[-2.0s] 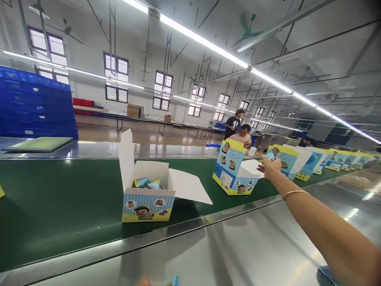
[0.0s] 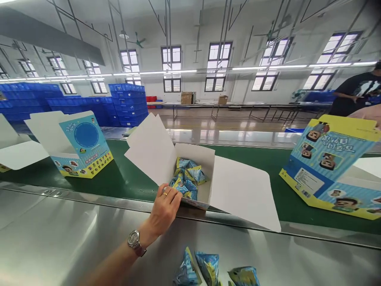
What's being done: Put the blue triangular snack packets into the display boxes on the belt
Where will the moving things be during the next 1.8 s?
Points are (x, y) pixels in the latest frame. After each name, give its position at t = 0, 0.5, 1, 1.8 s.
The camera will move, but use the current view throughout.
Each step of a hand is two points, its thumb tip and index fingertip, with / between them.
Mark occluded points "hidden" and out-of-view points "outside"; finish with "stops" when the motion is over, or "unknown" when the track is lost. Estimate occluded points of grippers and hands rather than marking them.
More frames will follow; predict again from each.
open blue and yellow display box: (192, 180) (199, 178) (177, 180) (153, 182)
left hand: (177, 196)/(182, 197) (183, 200)/(188, 200) (175, 186)/(177, 173) (212, 240)/(219, 246)

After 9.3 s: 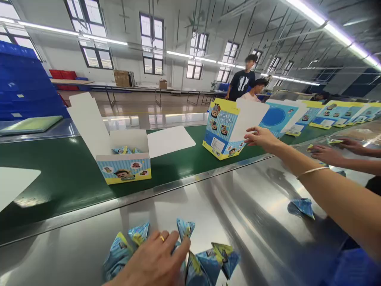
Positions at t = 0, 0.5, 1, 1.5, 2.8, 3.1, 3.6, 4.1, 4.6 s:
blue triangular snack packet: (185, 229) (195, 217) (207, 220) (239, 229) (220, 207) (192, 215) (206, 168) (212, 149) (216, 150)
blue triangular snack packet: hidden (229, 233) (321, 199) (302, 230) (226, 231) (204, 230) (208, 173) (214, 153) (219, 153)
left hand: (173, 270)/(187, 241) (193, 215)/(203, 211) unknown
right hand: (243, 137)/(243, 133) (238, 233)/(213, 227) (276, 198)/(290, 183) (275, 225)/(294, 207) (230, 240)/(220, 225) (195, 242)/(190, 209) (207, 179)/(199, 167) (210, 155)/(206, 144) (217, 155)/(214, 145)

